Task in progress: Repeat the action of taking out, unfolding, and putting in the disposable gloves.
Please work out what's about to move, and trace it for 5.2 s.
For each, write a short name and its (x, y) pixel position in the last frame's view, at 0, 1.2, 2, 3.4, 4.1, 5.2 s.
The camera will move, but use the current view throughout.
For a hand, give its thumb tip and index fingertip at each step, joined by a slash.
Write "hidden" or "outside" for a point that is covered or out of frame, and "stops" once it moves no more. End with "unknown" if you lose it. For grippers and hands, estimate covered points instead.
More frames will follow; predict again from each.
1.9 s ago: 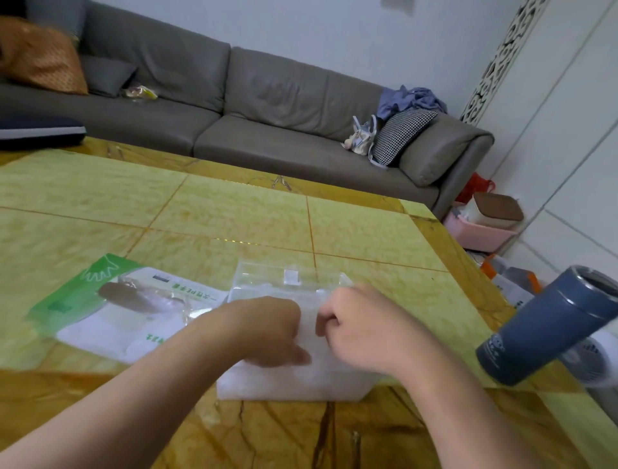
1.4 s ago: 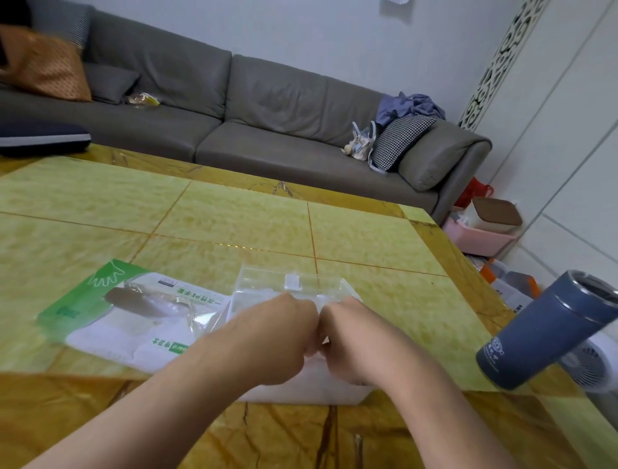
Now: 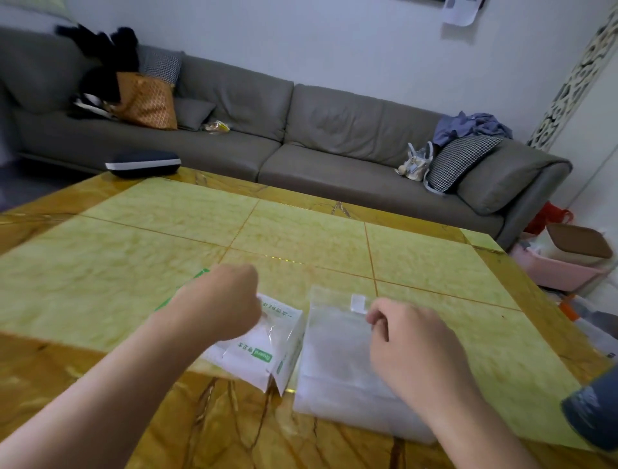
clear disposable glove: hidden hidden hidden (289, 309) (279, 256) (369, 338)
left hand: (248, 291)/(247, 303) (230, 302)/(235, 303) (232, 298)/(245, 306) (282, 279)/(305, 287) (261, 196)/(265, 186) (352, 306)/(354, 301)
right hand: (386, 322)/(368, 321) (341, 338)/(313, 332) (344, 337)/(315, 334) (277, 386)/(250, 337) (286, 312)/(324, 262) (374, 289)/(394, 286)

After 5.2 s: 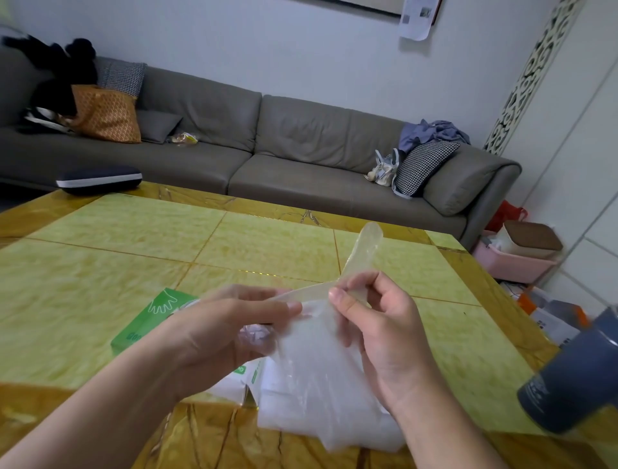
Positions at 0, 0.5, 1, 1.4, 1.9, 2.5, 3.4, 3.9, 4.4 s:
clear disposable glove: (323, 348) (319, 318) (320, 284) (340, 289) (354, 353) (351, 369) (337, 385) (339, 385) (335, 396)
left hand: (304, 318)/(310, 311) (298, 308)/(294, 266) (283, 303)/(285, 254) (297, 253)/(274, 212) (328, 337)/(340, 344) (312, 366)/(346, 359) (336, 395)/(327, 387) (321, 399)/(321, 375) (313, 395)/(319, 384)
right hand: (329, 299)/(347, 294) (334, 293)/(341, 271) (375, 303)/(369, 256) (372, 274)/(363, 276) (366, 332)/(369, 344) (379, 339)/(397, 359) (351, 368)/(349, 384) (350, 408)/(343, 392) (342, 416)/(341, 372)

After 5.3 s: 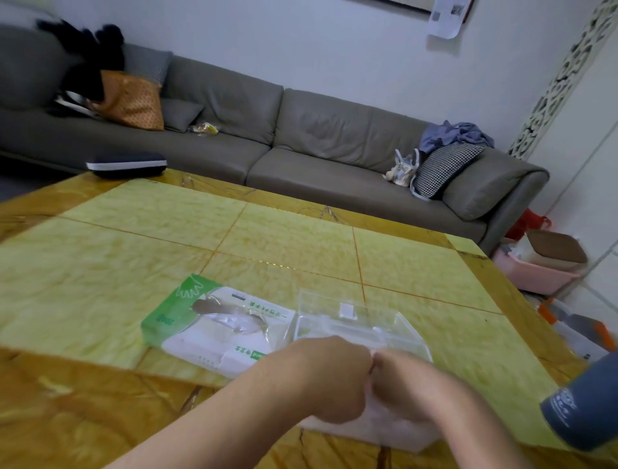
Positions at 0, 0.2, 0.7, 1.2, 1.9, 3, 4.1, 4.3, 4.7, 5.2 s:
clear disposable glove: hidden hidden hidden (239, 316) (262, 274) (347, 292) (376, 358) (381, 366) (386, 368) (363, 372)
left hand: (348, 377)/(359, 371) (338, 340)/(357, 343) (244, 319)/(228, 326) (238, 285)/(239, 289) (241, 240)/(259, 245) (315, 307)/(321, 298) (345, 348)/(359, 356) (343, 359)/(360, 359) (370, 405)/(351, 370) (345, 373)/(348, 360)
right hand: (375, 378)/(367, 389) (386, 356)/(380, 370) (263, 366)/(250, 350) (260, 372)/(252, 374) (307, 309)/(310, 295) (394, 271)/(370, 285) (409, 347)/(414, 360) (421, 355)/(419, 368) (422, 354)/(426, 355) (391, 381)/(384, 389)

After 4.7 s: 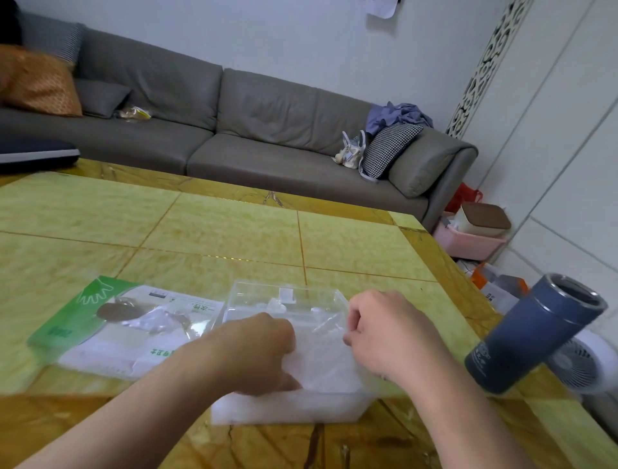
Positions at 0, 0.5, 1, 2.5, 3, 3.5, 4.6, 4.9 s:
clear disposable glove: (317, 348) (295, 355) (298, 362) (304, 358) hidden hidden hidden hidden
clear disposable glove: hidden hidden hidden hidden hidden (169, 318) (173, 262) (177, 255)
left hand: (301, 388)/(285, 355) (276, 359)/(281, 346) (275, 361)/(288, 350) (278, 362)/(272, 347) (238, 298)/(252, 299) (152, 295)/(161, 299) (117, 190)/(135, 198) (125, 208)/(134, 198)
right hand: (350, 330)/(354, 330) (322, 360)/(316, 369) (288, 379)/(300, 367) (312, 380)/(314, 380) (320, 330)/(302, 341) (149, 365)/(156, 336) (168, 352)/(156, 338) (229, 299)/(208, 280)

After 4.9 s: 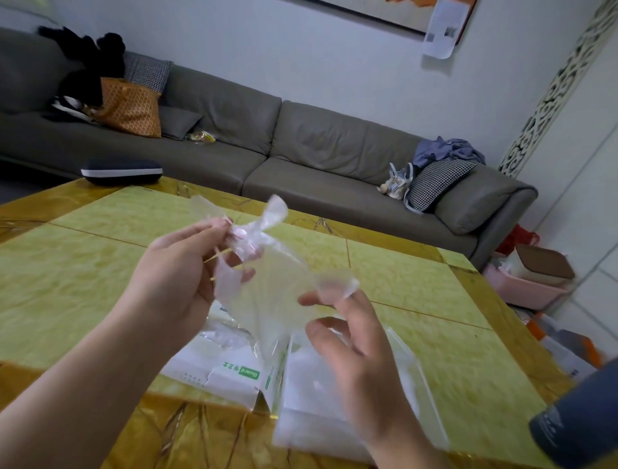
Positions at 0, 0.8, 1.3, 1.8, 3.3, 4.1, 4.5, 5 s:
clear disposable glove: (270, 280) (334, 308) (340, 303) (349, 303) (379, 370) (377, 384) (381, 388) (380, 391)
left hand: (230, 235)/(239, 227) (322, 314)/(322, 311) (305, 322)/(312, 300) (309, 313)/(319, 293) (372, 310)/(389, 306) (366, 414)/(353, 392) (354, 379)/(373, 374) (364, 418)/(368, 392)
right hand: (313, 327)/(297, 307) (349, 329)/(370, 264) (387, 313)/(390, 296) (395, 308)/(391, 303) (411, 349)/(402, 350) (409, 364)/(409, 377) (408, 370)/(401, 381) (398, 370)/(415, 376)

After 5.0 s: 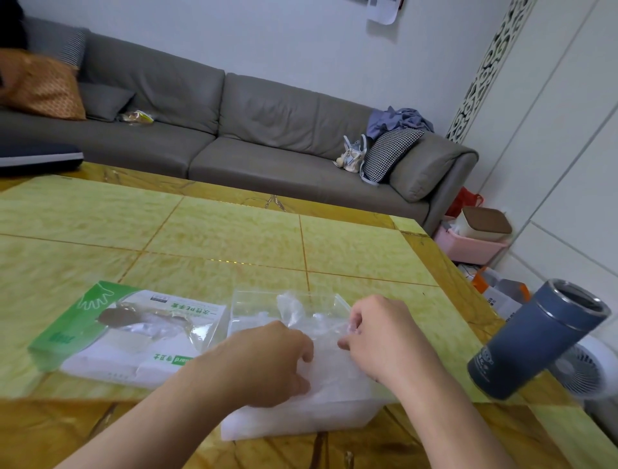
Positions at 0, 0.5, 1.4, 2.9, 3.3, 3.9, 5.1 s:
clear disposable glove: (325, 358) (306, 367) (307, 375) (303, 370) (299, 377) (295, 375) hidden
left hand: (309, 387)/(314, 361) (302, 379)/(308, 364) (299, 350)/(308, 351) (281, 387)/(279, 354) (270, 380)/(280, 357) (255, 378)/(272, 370) (161, 323)/(158, 331)
right hand: (343, 336)/(358, 338) (323, 355)/(310, 366) (315, 370)/(313, 370) (296, 395)/(299, 397) (295, 403)/(299, 392) (307, 399)/(310, 380) (224, 334)/(208, 321)

